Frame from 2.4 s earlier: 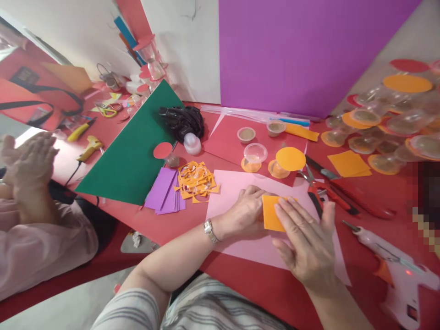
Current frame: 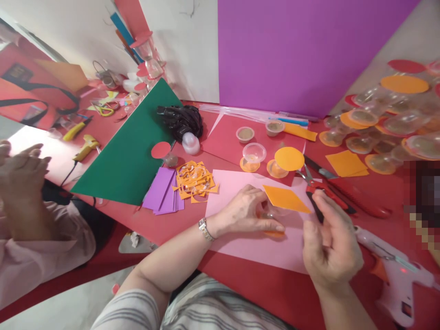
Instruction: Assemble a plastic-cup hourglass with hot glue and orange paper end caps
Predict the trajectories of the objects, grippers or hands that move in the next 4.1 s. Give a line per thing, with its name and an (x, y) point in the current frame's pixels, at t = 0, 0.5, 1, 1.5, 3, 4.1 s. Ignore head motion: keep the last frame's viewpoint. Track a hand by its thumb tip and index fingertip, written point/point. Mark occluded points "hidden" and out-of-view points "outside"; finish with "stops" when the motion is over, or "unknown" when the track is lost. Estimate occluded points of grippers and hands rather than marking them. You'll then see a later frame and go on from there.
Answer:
plastic-cup hourglass with orange paper end caps: (280, 213) (281, 222) (304, 212) (296, 207) (283, 206) (272, 205)
left hand: (288, 235)/(277, 212) (290, 218)/(270, 223) (281, 215)/(277, 212) (294, 241)/(286, 192) unknown
right hand: (301, 220)/(321, 199) (304, 212)/(296, 201) (314, 207)/(311, 203) (298, 208)/(296, 204) (300, 212)/(301, 190) (274, 210)/(276, 203)

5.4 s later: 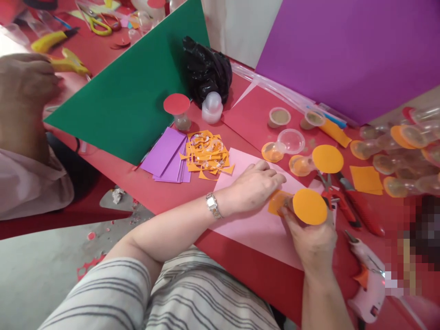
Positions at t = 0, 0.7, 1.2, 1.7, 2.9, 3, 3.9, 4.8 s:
plastic-cup hourglass with orange paper end caps: (298, 205) (297, 206) (295, 206) (295, 209) (311, 210) (311, 211) (298, 207) (298, 207)
left hand: (271, 186)/(277, 188) (271, 190)/(277, 191) (272, 189)/(275, 191) (274, 189)/(276, 192) (294, 226)/(301, 202) (292, 220)/(298, 202) (274, 193)/(289, 193) (273, 193)/(286, 194)
right hand: (280, 206)/(305, 202) (279, 208)/(302, 203) (280, 211)/(300, 202) (281, 212)/(300, 200) (292, 209)/(303, 205) (294, 210)/(302, 203) (280, 206)/(302, 200) (281, 207)/(304, 198)

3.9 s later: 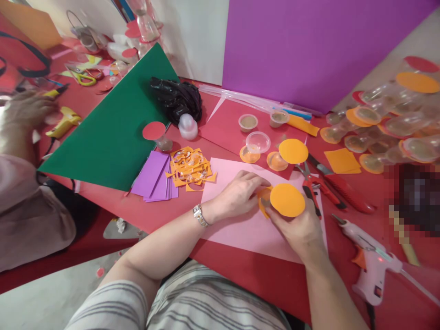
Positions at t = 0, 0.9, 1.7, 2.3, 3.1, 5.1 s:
plastic-cup hourglass with orange paper end caps: (280, 202) (282, 202) (272, 184) (270, 193) (265, 202) (252, 173)
red and black handled snips: (317, 185) (317, 185) (317, 185) (317, 185) (317, 185) (356, 191)
left hand: (257, 193)/(270, 190) (256, 193)/(269, 192) (280, 205)/(277, 183) (280, 214)/(277, 190) (272, 222)/(276, 192) (265, 191)/(259, 166)
right hand: (264, 204)/(285, 195) (267, 205)/(288, 192) (289, 203)/(300, 192) (289, 202)/(285, 219) (289, 199)/(287, 217) (353, 197)/(339, 179)

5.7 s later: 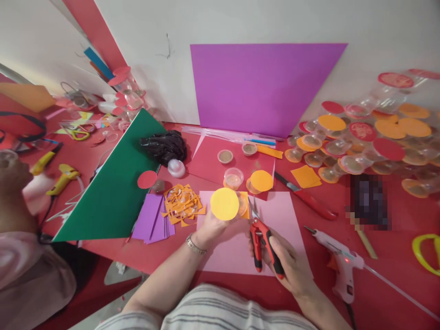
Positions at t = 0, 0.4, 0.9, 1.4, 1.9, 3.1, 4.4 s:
plastic-cup hourglass with orange paper end caps: (229, 204) (231, 208) (234, 212) (240, 216) (240, 216) (240, 220) (242, 221)
right hand: (268, 234)/(249, 232) (260, 240)/(245, 236) (255, 246)/(250, 226) (253, 244)/(248, 232) (253, 241)/(249, 234) (255, 245)/(253, 242) (256, 244)/(252, 238)

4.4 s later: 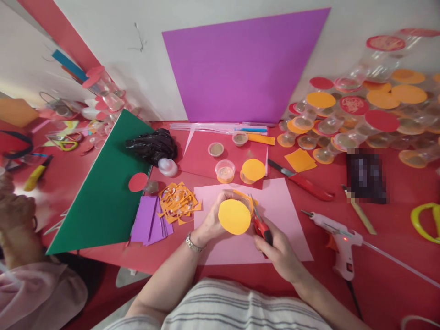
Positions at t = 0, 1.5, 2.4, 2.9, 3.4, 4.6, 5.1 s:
left hand: (247, 228)/(235, 201) (248, 236)/(241, 208) (246, 229)/(241, 201) (244, 225)/(241, 200) (249, 233)/(244, 204) (247, 222)/(238, 198) (249, 230)/(241, 201)
right hand: (253, 234)/(250, 229) (255, 239)/(255, 238) (256, 237)/(253, 232) (254, 235)/(251, 228) stops

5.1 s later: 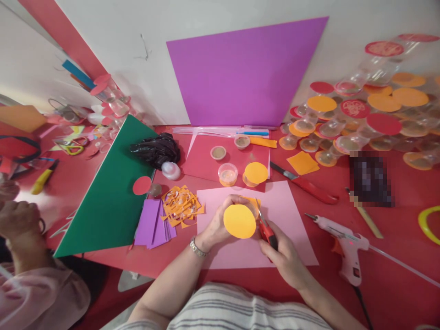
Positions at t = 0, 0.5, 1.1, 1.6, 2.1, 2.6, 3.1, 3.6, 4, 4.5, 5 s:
left hand: (253, 234)/(245, 204) (256, 239)/(248, 208) (251, 235)/(247, 205) (253, 224)/(239, 201) (251, 232)/(240, 204) (253, 238)/(246, 209) (254, 237)/(247, 212) (250, 226)/(241, 202) (253, 231)/(245, 207) (254, 236)/(250, 210) (254, 235)/(247, 203)

